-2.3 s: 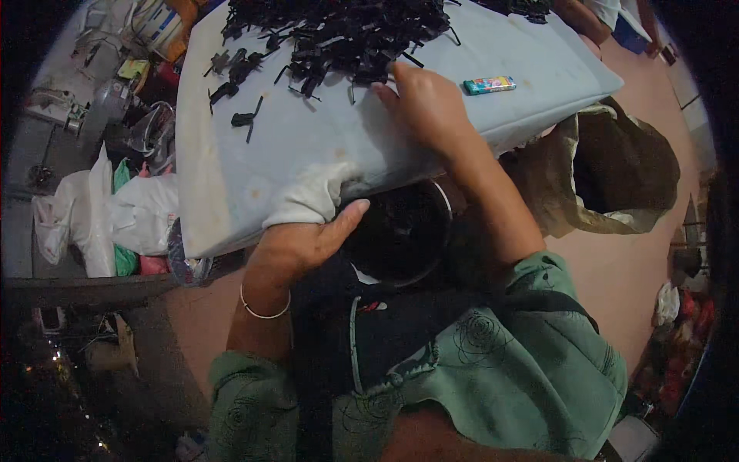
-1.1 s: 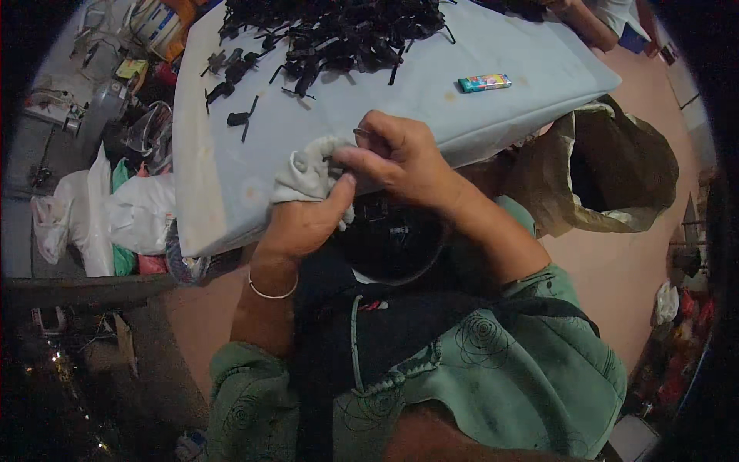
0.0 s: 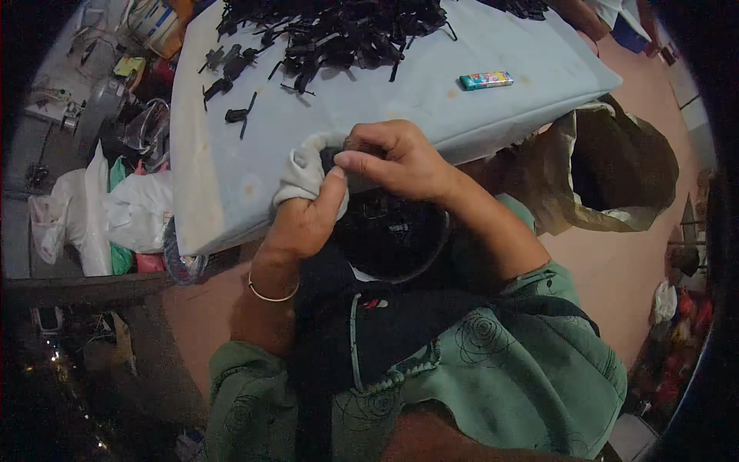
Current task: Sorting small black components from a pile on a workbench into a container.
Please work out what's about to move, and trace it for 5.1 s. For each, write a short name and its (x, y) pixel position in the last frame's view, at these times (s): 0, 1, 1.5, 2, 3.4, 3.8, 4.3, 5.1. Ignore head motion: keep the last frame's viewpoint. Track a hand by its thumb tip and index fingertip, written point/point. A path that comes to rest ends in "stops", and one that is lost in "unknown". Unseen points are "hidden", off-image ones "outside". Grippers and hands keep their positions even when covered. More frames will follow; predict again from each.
black plastic component: (303, 81) (302, 84) (284, 182) (266, 255) hidden hidden hidden hidden
black plastic component: (237, 115) (237, 115) (237, 115) (237, 115) (237, 115) (237, 115) (244, 166) (304, 206)
left hand: (338, 171)/(343, 144) (292, 152)/(281, 134) (307, 174)/(308, 151) (295, 236)/(278, 206) (323, 247)/(320, 223) (282, 201)/(281, 182) (225, 176)/(233, 165) (311, 222)/(302, 195)
right hand: (344, 162)/(353, 164) (328, 102)/(338, 93) (314, 170)/(318, 161) (294, 218)/(311, 221) (317, 233)/(334, 239) (281, 113)/(285, 102) (268, 170)/(270, 159) (310, 215)/(327, 220)

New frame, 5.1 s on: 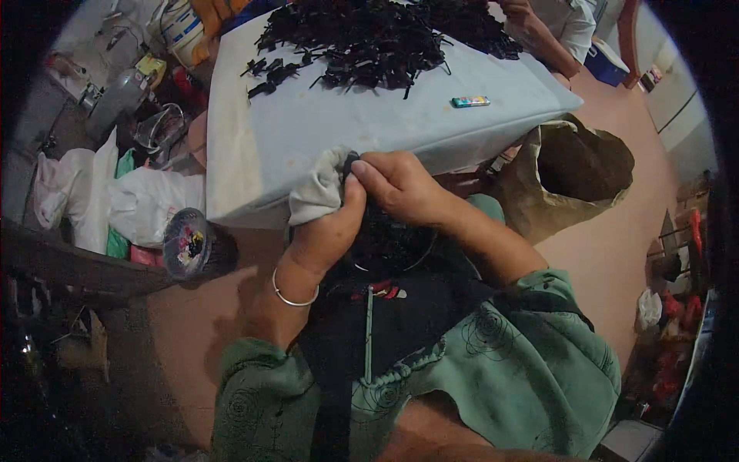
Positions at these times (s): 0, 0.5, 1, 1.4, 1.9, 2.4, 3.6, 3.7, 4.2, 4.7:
black plastic component: (349, 164) (345, 167) (357, 177) (348, 173) (342, 170) (356, 171) hidden hidden hidden hidden
bunch of black plastic components: hidden hidden hidden hidden hidden (381, 68) (361, 75) (357, 84) (337, 110) (337, 110)
black plastic component: hidden hidden hidden hidden hidden hidden hidden hidden (352, 153) (369, 143)
left hand: (354, 175)/(349, 155) (349, 178)/(347, 164) (355, 185)/(354, 177) (346, 187)/(344, 169) (352, 178)/(348, 167) (359, 185)/(361, 166) (359, 208)/(362, 193) (359, 209)/(362, 194) (355, 176)/(356, 165) (354, 180)/(358, 175)
right hand: (355, 168)/(361, 180) (355, 169)/(357, 188) (351, 178)/(350, 193) (353, 180)/(352, 197) (365, 187)/(364, 189) (365, 176)/(376, 187) (374, 59)/(387, 63) (369, 65)/(384, 69) (413, 104)/(415, 102) (372, 149)/(381, 137)

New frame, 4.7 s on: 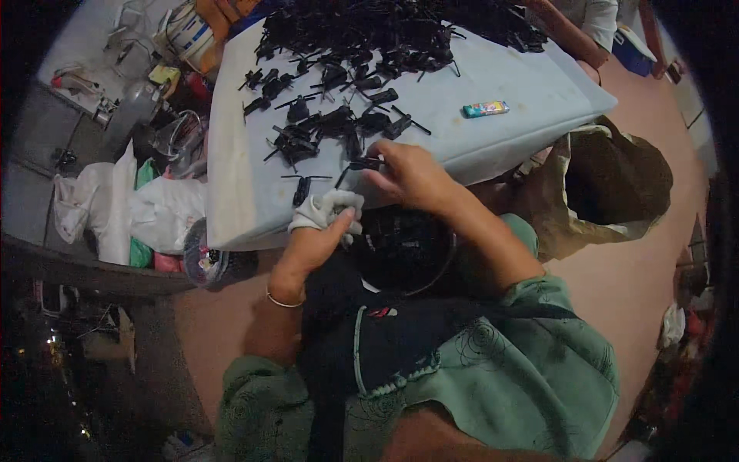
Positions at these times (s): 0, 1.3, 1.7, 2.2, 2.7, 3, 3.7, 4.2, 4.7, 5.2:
black plastic component: (365, 164) (355, 192) (348, 199) (353, 195) (336, 188) (352, 196) (361, 195) hidden hidden hidden
black plastic component: (303, 189) (303, 189) (303, 189) (303, 189) (303, 189) (303, 189) (303, 189) (303, 189) (344, 192) (353, 186)
left hand: (348, 207)/(355, 199) (359, 201)/(352, 180) (352, 210)/(349, 192) (353, 210)/(348, 187) (339, 199)/(334, 181) (360, 205)/(360, 181) (366, 206)/(367, 184) (346, 231)/(337, 207) (317, 228)/(334, 209) (349, 194)/(345, 176)
right hand: (368, 171)/(378, 156) (360, 194)/(367, 206) (354, 198)/(357, 214) (355, 198)/(362, 216) (370, 210)/(370, 202) (363, 200)/(371, 203) (372, 199)/(384, 207) (349, 189)/(362, 187) (346, 193)/(354, 191) (355, 223)/(364, 208)

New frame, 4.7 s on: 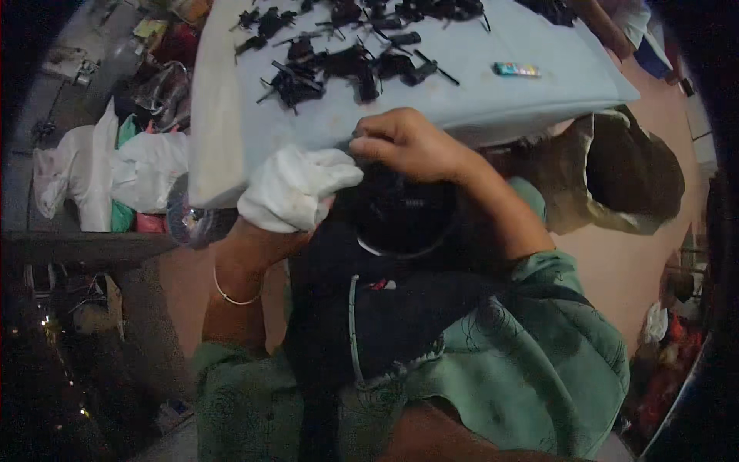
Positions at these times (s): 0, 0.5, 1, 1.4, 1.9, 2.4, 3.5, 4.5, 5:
black plastic component: (357, 141) (371, 135) (378, 140) (350, 127) (375, 139) hidden hidden hidden hidden
black plastic component: (420, 73) (420, 73) (420, 73) (420, 73) (420, 73) (420, 73) (387, 129) (372, 134) (373, 142)
left hand: (320, 183)/(343, 161) (362, 145)/(357, 123) (376, 152)/(372, 131) (360, 140)/(348, 115) (376, 154)/(379, 131) (386, 162)/(383, 136) (388, 148)/(385, 126) (377, 146)/(372, 114) (372, 153)/(370, 125)
right hand: (357, 142)/(366, 141) (370, 179)/(381, 162) (379, 144)/(389, 159) (388, 146)/(387, 143) (388, 146)/(393, 154) (404, 127)/(418, 131) (403, 138)/(408, 146) (395, 147)/(400, 151) (383, 146)/(392, 158)

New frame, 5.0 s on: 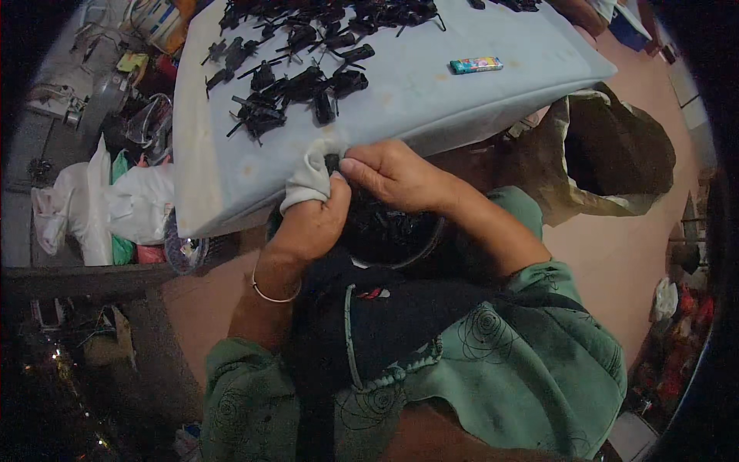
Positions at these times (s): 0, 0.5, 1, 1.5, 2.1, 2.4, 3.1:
black plastic component: (324, 109) (324, 109) (320, 110) (329, 99) (342, 136) (340, 144) (321, 138)
left hand: (335, 173)/(331, 146) (335, 189)/(328, 160) (312, 118)/(316, 101) (332, 116)/(321, 93) (346, 151)/(342, 128) (343, 155)/(339, 130) (321, 144)/(331, 124)
right hand: (343, 166)/(356, 175) (331, 122)/(353, 113) (362, 105)/(374, 101) (377, 135)/(373, 128) (349, 142)/(362, 154) (350, 138)/(354, 153) (370, 153)/(369, 149)

